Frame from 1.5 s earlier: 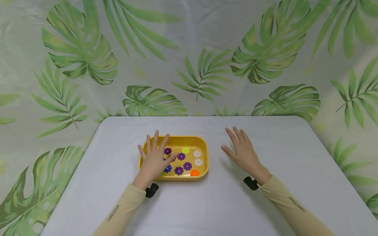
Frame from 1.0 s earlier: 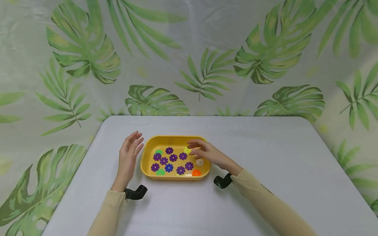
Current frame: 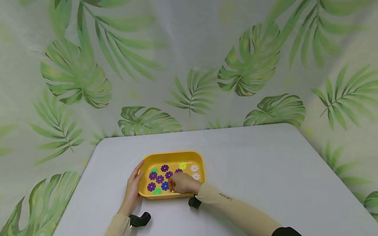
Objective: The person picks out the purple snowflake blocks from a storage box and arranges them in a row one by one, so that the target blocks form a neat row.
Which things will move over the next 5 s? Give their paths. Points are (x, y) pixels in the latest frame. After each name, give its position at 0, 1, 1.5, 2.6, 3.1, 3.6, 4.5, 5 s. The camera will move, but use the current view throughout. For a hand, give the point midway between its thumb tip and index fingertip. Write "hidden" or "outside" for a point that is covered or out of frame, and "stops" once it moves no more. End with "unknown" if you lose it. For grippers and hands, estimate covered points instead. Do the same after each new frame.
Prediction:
purple snowflake block: (185, 179) (205, 167) (221, 162) stops
purple snowflake block: (185, 180) (185, 180) (185, 180) (185, 180) (183, 180) (181, 180) (218, 159) (231, 164)

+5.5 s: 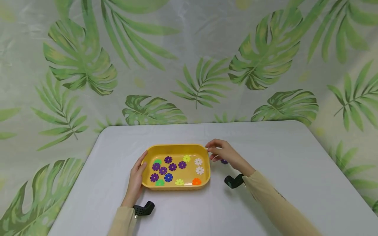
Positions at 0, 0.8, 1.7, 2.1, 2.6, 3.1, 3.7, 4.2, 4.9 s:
purple snowflake block: (182, 165) (183, 166) (219, 152) (247, 161) stops
purple snowflake block: (172, 167) (172, 167) (172, 167) (172, 167) (172, 167) (172, 167) (174, 167) (193, 155) (255, 157)
right hand: (210, 148) (182, 164) (221, 148) (248, 156) (224, 149) (179, 157) (174, 165) (194, 151) (255, 154)

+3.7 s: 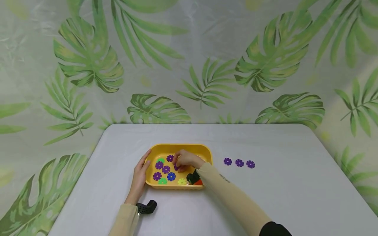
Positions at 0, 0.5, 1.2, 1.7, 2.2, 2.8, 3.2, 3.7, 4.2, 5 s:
purple snowflake block: (177, 167) (197, 155) (259, 160) (262, 164) stops
purple snowflake block: (170, 158) (170, 158) (170, 158) (170, 158) (170, 158) (170, 158) (174, 164) (179, 168) (210, 154) (273, 164)
right hand: (178, 164) (198, 151) (259, 156) (256, 155) (207, 147) (172, 157) (175, 164) (180, 164) (210, 151) (274, 160)

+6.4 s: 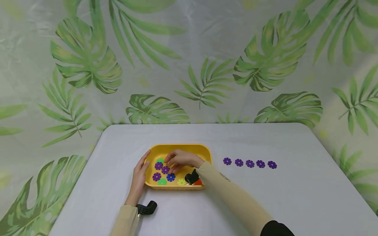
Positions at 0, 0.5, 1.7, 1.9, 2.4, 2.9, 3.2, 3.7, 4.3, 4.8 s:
purple snowflake block: (165, 170) (164, 172) (193, 156) (226, 153) (283, 163) stops
right hand: (170, 162) (165, 167) (194, 152) (226, 149) (283, 159) (252, 148) (207, 147) (164, 160) (161, 166) (160, 171)

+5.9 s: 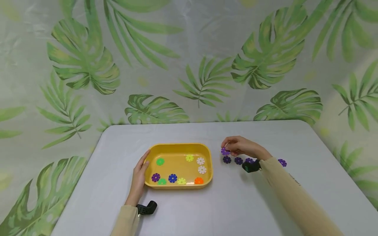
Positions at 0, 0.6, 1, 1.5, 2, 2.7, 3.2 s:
purple snowflake block: (225, 151) (290, 160) (293, 162) stops
purple snowflake block: (155, 178) (155, 178) (155, 178) (155, 178) (155, 178) (159, 176) (201, 151)
right hand: (225, 147) (289, 157) (288, 154) (213, 145) (161, 166) (162, 171) (197, 150)

